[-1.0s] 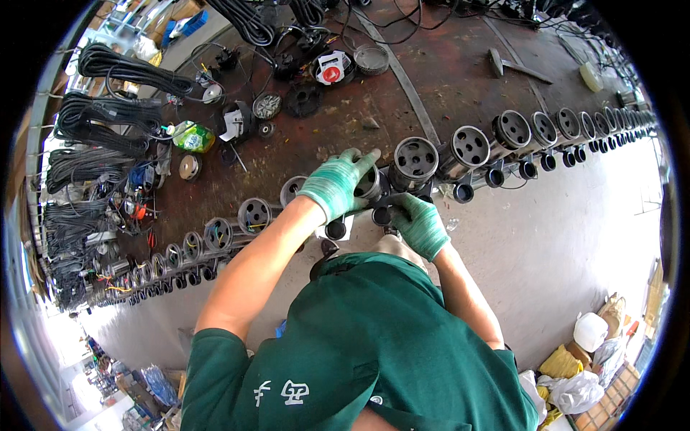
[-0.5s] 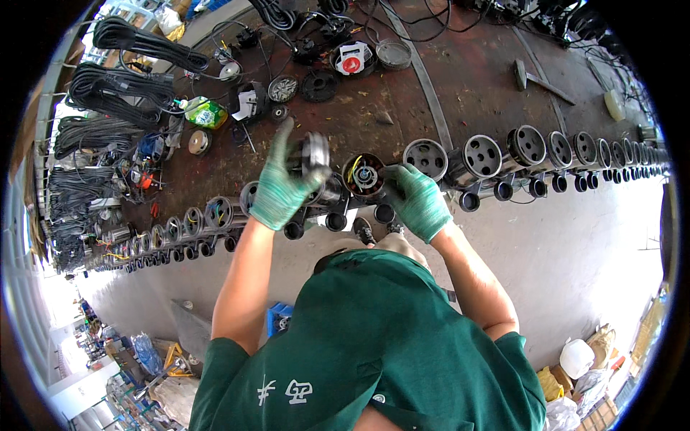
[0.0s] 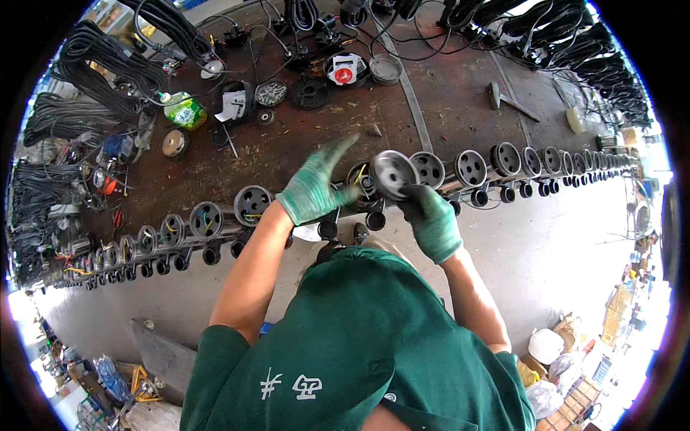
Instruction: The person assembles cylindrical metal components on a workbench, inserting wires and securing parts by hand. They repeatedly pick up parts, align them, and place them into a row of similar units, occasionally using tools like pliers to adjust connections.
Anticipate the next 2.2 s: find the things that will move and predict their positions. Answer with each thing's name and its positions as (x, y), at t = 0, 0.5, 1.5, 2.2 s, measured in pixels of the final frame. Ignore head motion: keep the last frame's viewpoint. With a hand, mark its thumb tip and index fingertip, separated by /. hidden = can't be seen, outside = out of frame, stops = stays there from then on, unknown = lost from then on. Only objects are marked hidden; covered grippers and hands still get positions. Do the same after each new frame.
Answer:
round metal end cap with holes: (394, 175) (426, 193) (425, 167) (395, 151)
left hand: (357, 195)/(358, 143) (365, 188)/(360, 177) (341, 185)/(354, 176) (366, 168)/(363, 160)
right hand: (405, 206)/(406, 191) (425, 218)/(428, 212) (426, 194)/(428, 176) (409, 169)/(403, 168)

